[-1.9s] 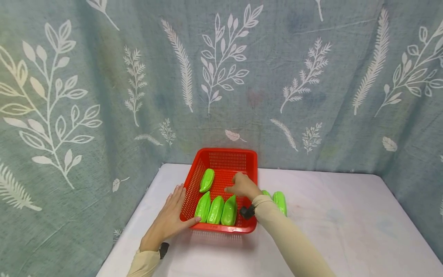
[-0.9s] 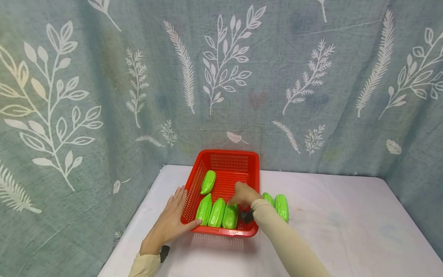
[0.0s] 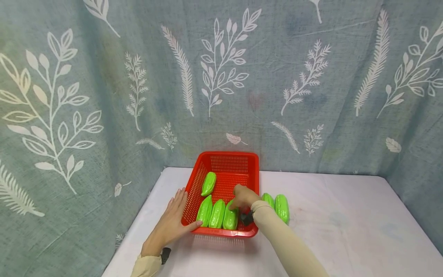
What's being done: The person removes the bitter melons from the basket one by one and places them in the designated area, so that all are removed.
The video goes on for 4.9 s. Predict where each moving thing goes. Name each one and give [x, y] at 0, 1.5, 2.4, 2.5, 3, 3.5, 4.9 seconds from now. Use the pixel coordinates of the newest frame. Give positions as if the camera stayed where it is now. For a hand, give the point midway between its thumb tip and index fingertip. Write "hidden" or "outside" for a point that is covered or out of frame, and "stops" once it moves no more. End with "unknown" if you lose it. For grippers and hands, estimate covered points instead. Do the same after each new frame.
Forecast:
green bitter melon: [230, 215] [229, 213] [227, 205] [226, 204] [227, 198] [231, 195] [247, 188]
right hand: [224, 203] [224, 204] [220, 193] [220, 192] [219, 187] [224, 183] [242, 175]

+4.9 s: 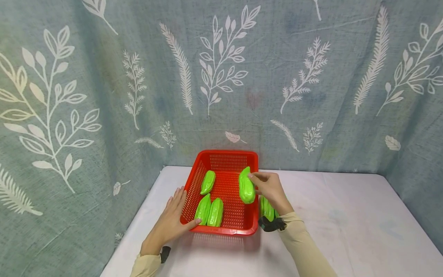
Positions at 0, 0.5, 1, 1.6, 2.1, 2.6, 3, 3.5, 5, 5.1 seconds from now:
green bitter melon: [246, 186] [254, 186] [263, 187] [278, 191] [286, 193] [290, 200] [293, 200] [298, 201] [302, 204] [302, 204]
right hand: [241, 174] [249, 173] [259, 175] [274, 178] [282, 180] [286, 186] [289, 187] [294, 188] [298, 192] [298, 193]

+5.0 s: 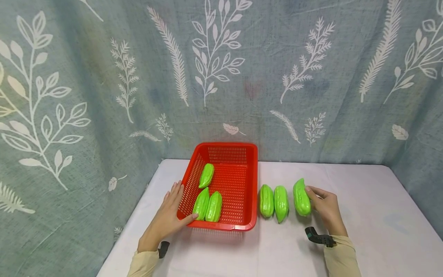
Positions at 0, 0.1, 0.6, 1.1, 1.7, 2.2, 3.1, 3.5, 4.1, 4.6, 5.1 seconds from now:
right hand: [298, 186] [298, 187] [297, 189] [296, 190] [294, 191] [293, 192] [292, 192] [292, 193] [294, 192] [307, 189] [314, 185]

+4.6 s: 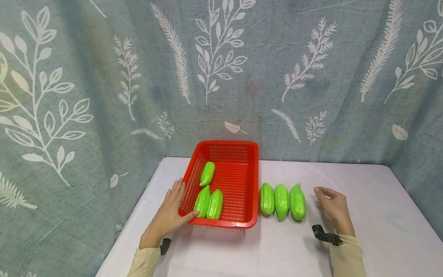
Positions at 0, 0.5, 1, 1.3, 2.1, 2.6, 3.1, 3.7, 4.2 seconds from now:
right hand: [308, 187] [315, 183] [310, 178] [300, 172] [249, 152] [224, 154] [212, 164] [204, 171] [202, 174]

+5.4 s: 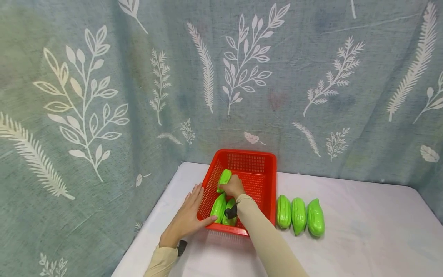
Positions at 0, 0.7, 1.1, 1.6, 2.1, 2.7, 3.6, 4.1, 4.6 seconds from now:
green bitter melon: [224, 181] [223, 181] [224, 181] [226, 180] [226, 176] [229, 169] [250, 168] [268, 170] [282, 172]
right hand: [213, 186] [214, 185] [214, 184] [217, 178] [221, 174] [225, 168] [246, 169] [264, 171] [279, 174]

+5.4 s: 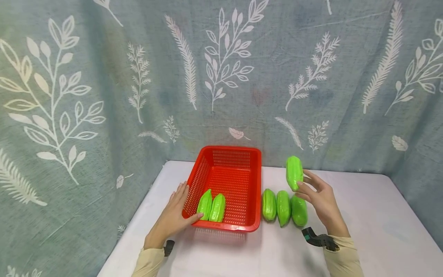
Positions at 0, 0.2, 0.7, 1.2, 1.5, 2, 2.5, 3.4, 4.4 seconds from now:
green bitter melon: [294, 173] [300, 176] [310, 181] [316, 187] [315, 191] [315, 199] [316, 205] [315, 208] [315, 208]
right hand: [292, 175] [297, 178] [308, 182] [313, 188] [313, 192] [313, 200] [313, 204] [312, 208] [310, 208]

